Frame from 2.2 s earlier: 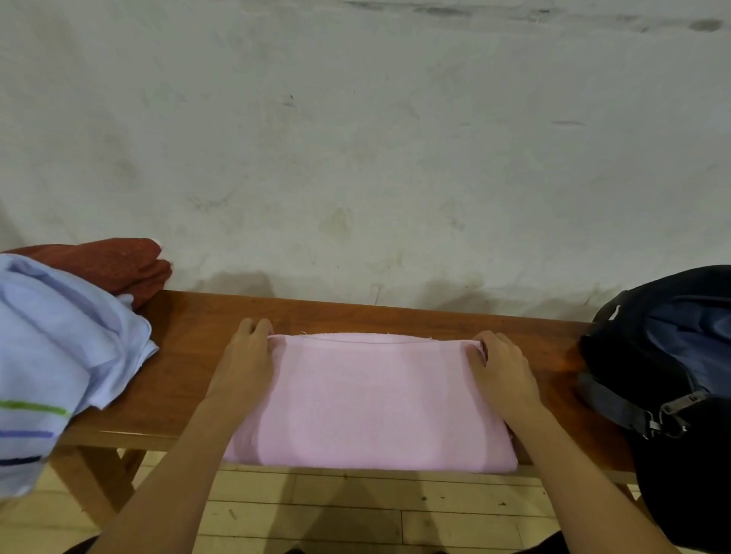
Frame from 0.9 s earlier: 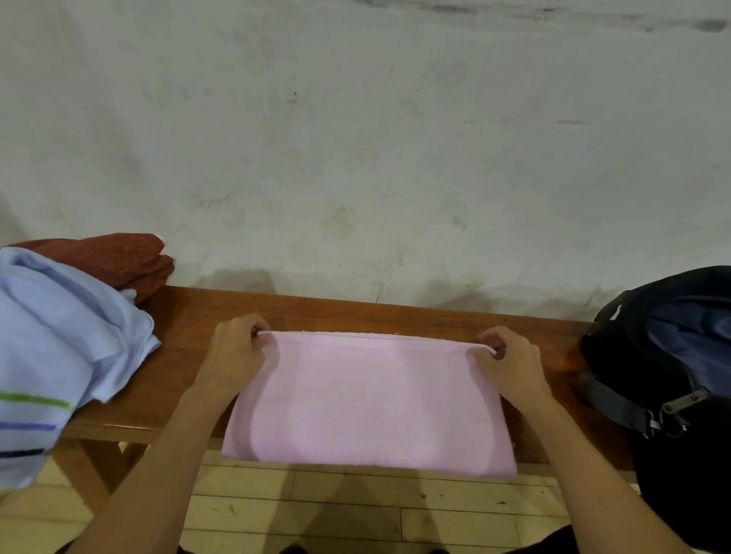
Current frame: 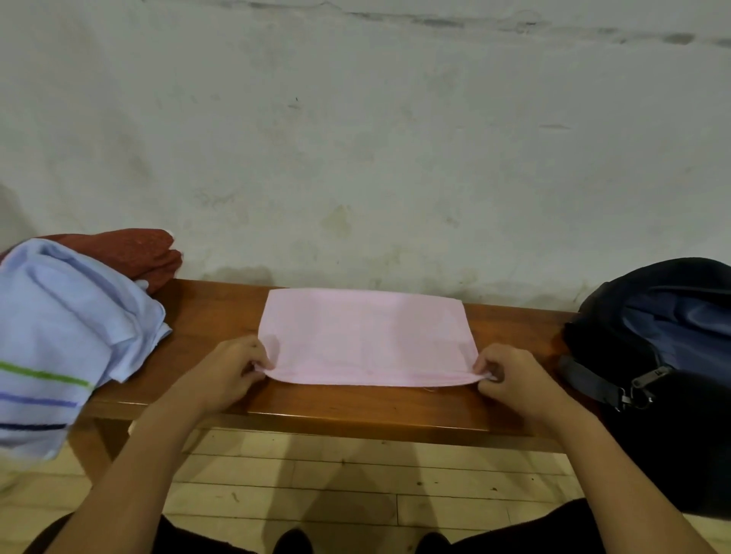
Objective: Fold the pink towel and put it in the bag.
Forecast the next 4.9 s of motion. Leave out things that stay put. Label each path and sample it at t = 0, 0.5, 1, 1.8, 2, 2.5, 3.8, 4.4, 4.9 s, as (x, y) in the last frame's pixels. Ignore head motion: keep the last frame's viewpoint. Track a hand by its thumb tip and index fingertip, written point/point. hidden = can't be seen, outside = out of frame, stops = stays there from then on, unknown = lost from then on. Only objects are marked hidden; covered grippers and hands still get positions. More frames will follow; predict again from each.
pink towel: (368, 337) (370, 343) (371, 347) (368, 344) (370, 345) (372, 349) (372, 349) (371, 352) (365, 350)
left hand: (265, 374)/(274, 371) (288, 383)/(288, 373) (292, 385)/(287, 381) (353, 384)/(358, 376) (358, 385)/(365, 370) (353, 329)/(343, 308) (362, 332)/(352, 301) (292, 337)/(270, 326) (294, 324)/(281, 305)
right hand: (476, 384)/(473, 378) (472, 388)/(468, 387) (474, 389)/(475, 391) (414, 394)/(413, 394) (420, 393)/(413, 393) (410, 332)/(411, 315) (390, 332)/(400, 303) (386, 337)/(397, 306) (385, 338)/(396, 305)

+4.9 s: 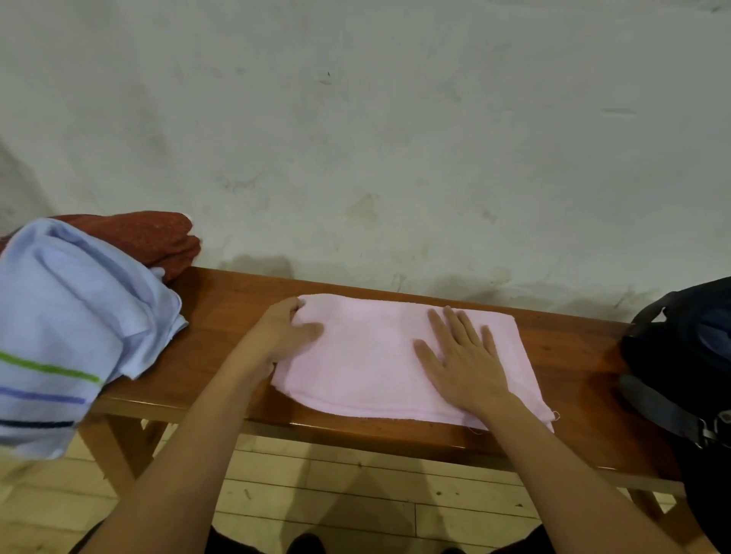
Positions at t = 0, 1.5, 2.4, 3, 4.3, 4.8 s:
pink towel: (402, 359) (377, 361) (399, 361) (422, 386) (427, 392) (434, 391)
left hand: (321, 323)/(306, 301) (421, 345)/(426, 286) (460, 328)/(457, 307) (371, 340)/(366, 344) (420, 351)/(422, 316) (398, 353)/(351, 326)
right hand: (423, 344)/(432, 306) (440, 344)/(434, 329) (458, 341)/(445, 351) (456, 339)/(462, 343) (433, 360)/(430, 320) (445, 357)/(463, 368)

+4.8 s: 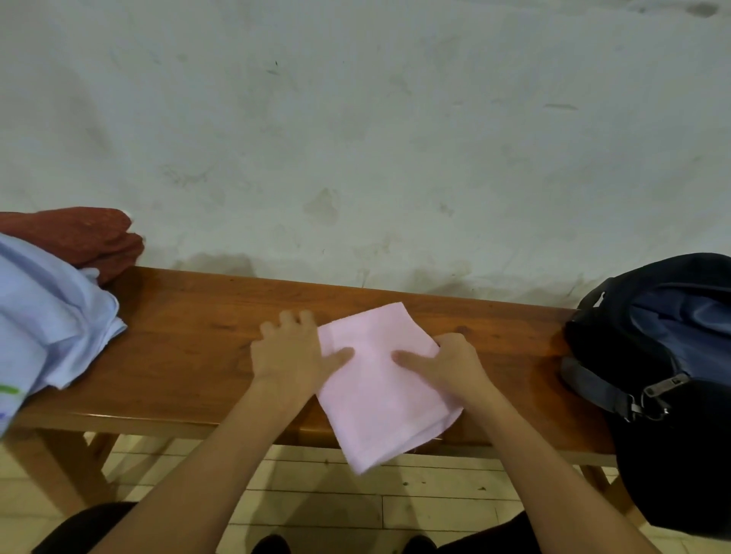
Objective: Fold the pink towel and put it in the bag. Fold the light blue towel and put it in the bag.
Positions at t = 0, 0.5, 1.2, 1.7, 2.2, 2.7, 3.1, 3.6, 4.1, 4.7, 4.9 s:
pink towel: (383, 383) (434, 349) outside outside outside outside outside outside outside hidden hidden
light blue striped towel: (41, 320) (41, 320) (41, 320) (41, 320) (41, 320) (41, 320) (41, 320) (41, 320) (41, 320) (41, 320) outside
left hand: (349, 348)/(303, 322) (404, 324)/(398, 347) (673, 280)/(652, 265) outside outside/(673, 353) outside/(690, 334) outside/(684, 336) (713, 374)/(680, 354) (476, 284)/(482, 302) (180, 274)/(179, 273) (59, 290)/outside
right hand: (396, 349)/(415, 359) (440, 294)/(432, 290) outside outside outside (707, 350)/(717, 328) (685, 344)/(710, 327) (694, 339)/(688, 331) (483, 257)/(464, 260) (291, 311)/(295, 337) (277, 318)/(283, 341)

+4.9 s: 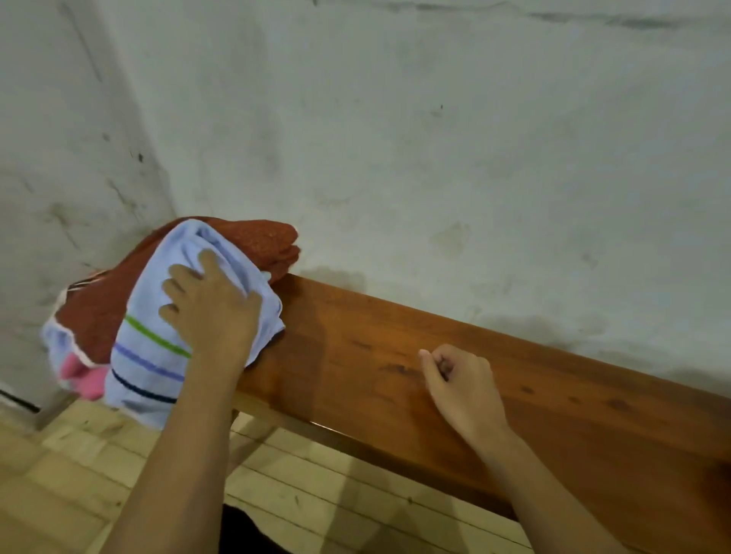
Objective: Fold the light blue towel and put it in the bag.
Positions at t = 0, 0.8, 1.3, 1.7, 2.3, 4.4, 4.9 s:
light blue striped towel: (183, 320) (251, 350) (277, 366) (291, 370) (291, 355) hidden hidden
left hand: (253, 289)/(202, 259) (277, 276)/(264, 271) (341, 346)/(322, 341) (284, 325)/(270, 297) (364, 340)/(368, 348) (232, 308)/(231, 257) (265, 306)/(252, 266)
right hand: (422, 349)/(423, 373) (432, 353)/(428, 367) (415, 375)/(409, 369) (329, 407)/(320, 361) (340, 355)/(366, 309) unknown

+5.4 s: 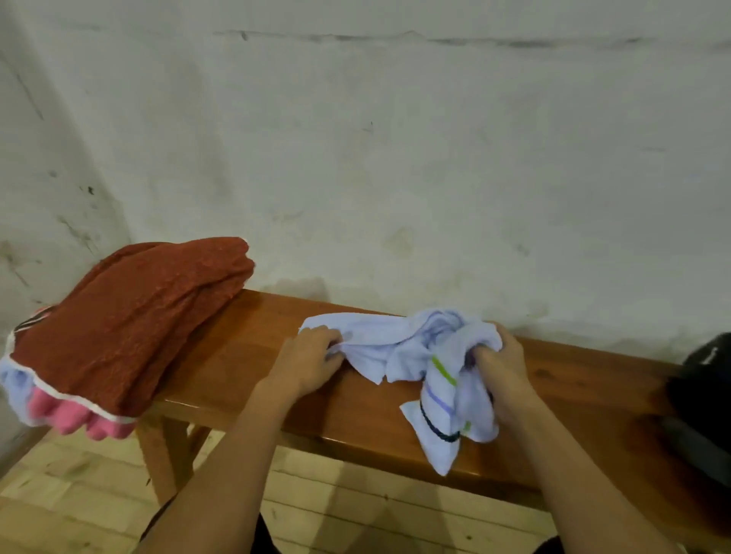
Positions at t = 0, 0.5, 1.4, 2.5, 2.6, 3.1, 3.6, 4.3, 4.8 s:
light blue striped towel: (423, 354) (423, 360) (418, 357) (401, 337) (402, 353) (401, 382) (402, 391) (367, 415) (368, 417)
left hand: (343, 349)/(341, 350) (371, 367)/(362, 342) (304, 331)/(302, 341) (280, 338)/(298, 323) (292, 351)/(308, 347) (340, 358)/(304, 393) (302, 386)/(297, 332) (406, 394)/(392, 346) (414, 365)/(410, 332)
right hand: (469, 325)/(469, 339) (465, 377)/(483, 382) (539, 332)/(533, 334) (518, 352)/(509, 338) (497, 368)/(486, 357) (444, 392)/(455, 403) (492, 372)/(508, 347) (470, 353)/(459, 344) (503, 338)/(497, 355)

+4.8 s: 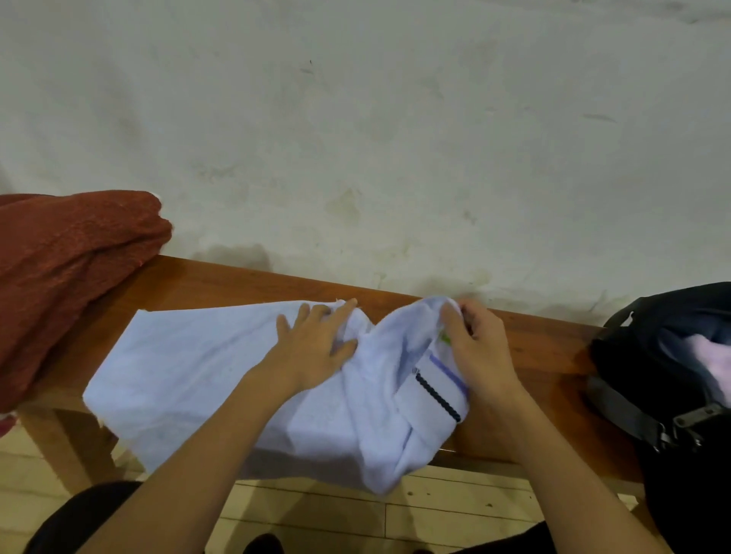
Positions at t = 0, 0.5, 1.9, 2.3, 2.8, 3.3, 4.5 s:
light blue striped towel: (303, 394) (319, 388) (343, 380) (347, 380) (343, 375) (336, 370) (303, 364)
left hand: (354, 337)/(351, 301) (347, 320)/(344, 316) (325, 309)/(322, 315) (333, 326)/(298, 299) (323, 324)/(285, 277) (299, 310)/(267, 274) (400, 357)/(382, 307)
right hand: (445, 306)/(439, 324) (450, 388)/(482, 397) (564, 316)/(589, 308) (462, 347)/(473, 323) (456, 357)/(484, 362) (456, 345)/(475, 319) (534, 339)/(545, 321)

